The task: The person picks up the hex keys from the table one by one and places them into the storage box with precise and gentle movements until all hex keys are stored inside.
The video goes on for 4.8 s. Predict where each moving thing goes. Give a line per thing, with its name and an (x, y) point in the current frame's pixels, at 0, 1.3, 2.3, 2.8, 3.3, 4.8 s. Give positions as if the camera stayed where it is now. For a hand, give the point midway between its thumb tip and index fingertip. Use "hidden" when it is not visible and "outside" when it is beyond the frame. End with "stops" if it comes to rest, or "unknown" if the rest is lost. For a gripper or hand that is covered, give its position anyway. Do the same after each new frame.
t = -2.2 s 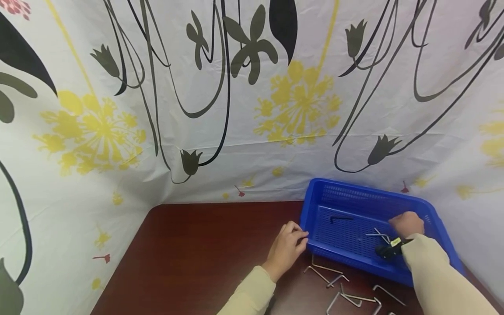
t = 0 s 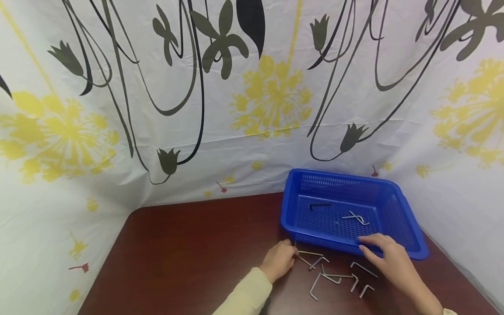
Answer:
silver hex key: (306, 262) (302, 263) (299, 254) (301, 238) (311, 223) (330, 189)
left hand: (299, 258) (296, 256) (291, 246) (294, 231) (304, 216) (326, 184)

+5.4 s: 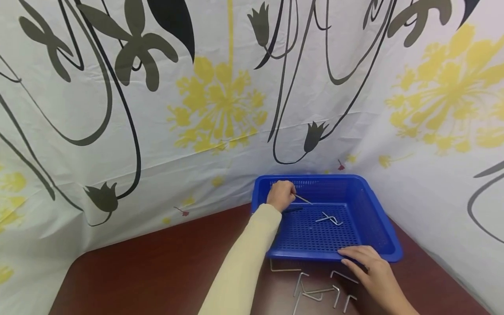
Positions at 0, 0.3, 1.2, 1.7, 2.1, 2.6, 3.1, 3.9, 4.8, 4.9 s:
silver hex key: (301, 199) (295, 208) (291, 216) stops
left hand: (297, 195) (294, 204) (287, 210) (286, 200) (277, 202) (271, 224) (266, 246) (268, 252) stops
right hand: (345, 258) (345, 257) (343, 256) (345, 257) (343, 257) (338, 277) (323, 310) outside stops

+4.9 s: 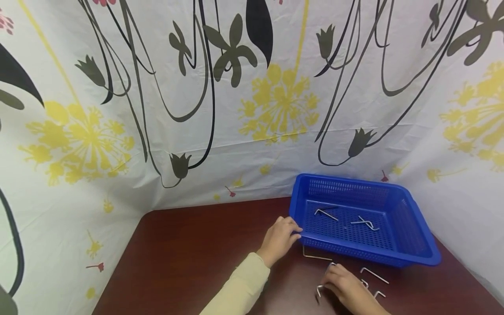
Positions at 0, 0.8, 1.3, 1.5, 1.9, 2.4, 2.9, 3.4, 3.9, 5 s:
silver hex key: (320, 286) (342, 250) (351, 235) (353, 229) (354, 222) (357, 212) (357, 207) (358, 204) (360, 202) hidden
right hand: (325, 285) (348, 250) (360, 237) (362, 231) (364, 223) (366, 215) (366, 208) stops

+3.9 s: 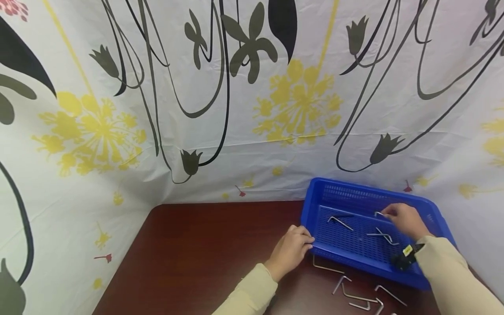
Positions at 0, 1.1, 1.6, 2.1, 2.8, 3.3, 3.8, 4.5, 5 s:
silver hex key: (380, 214) hidden hidden (382, 231) stops
left hand: (318, 242) (318, 241) (318, 241) (318, 241) (318, 241) (323, 249) (318, 259) (321, 265) (322, 268)

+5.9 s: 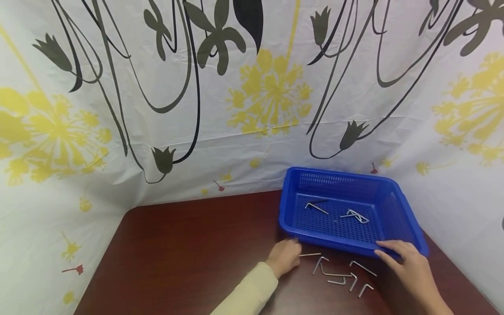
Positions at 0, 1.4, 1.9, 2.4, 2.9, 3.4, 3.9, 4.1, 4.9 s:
long brass-tinted hex key: (308, 255) (312, 244) (309, 224) (315, 211) (323, 198) (328, 191) (333, 185) (335, 186) (338, 193)
left hand: (299, 259) (302, 243) (300, 224) (305, 211) (314, 199) (319, 192) (323, 187) (326, 188) (333, 193)

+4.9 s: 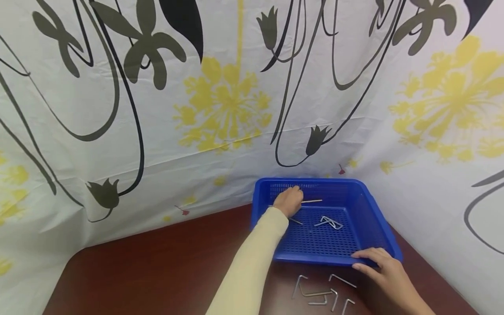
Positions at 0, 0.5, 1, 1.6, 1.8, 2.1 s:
long brass-tinted hex key: (310, 201) (303, 213) (300, 216) stops
left hand: (304, 202) (299, 214) (297, 216) (295, 221) (296, 223) (299, 219)

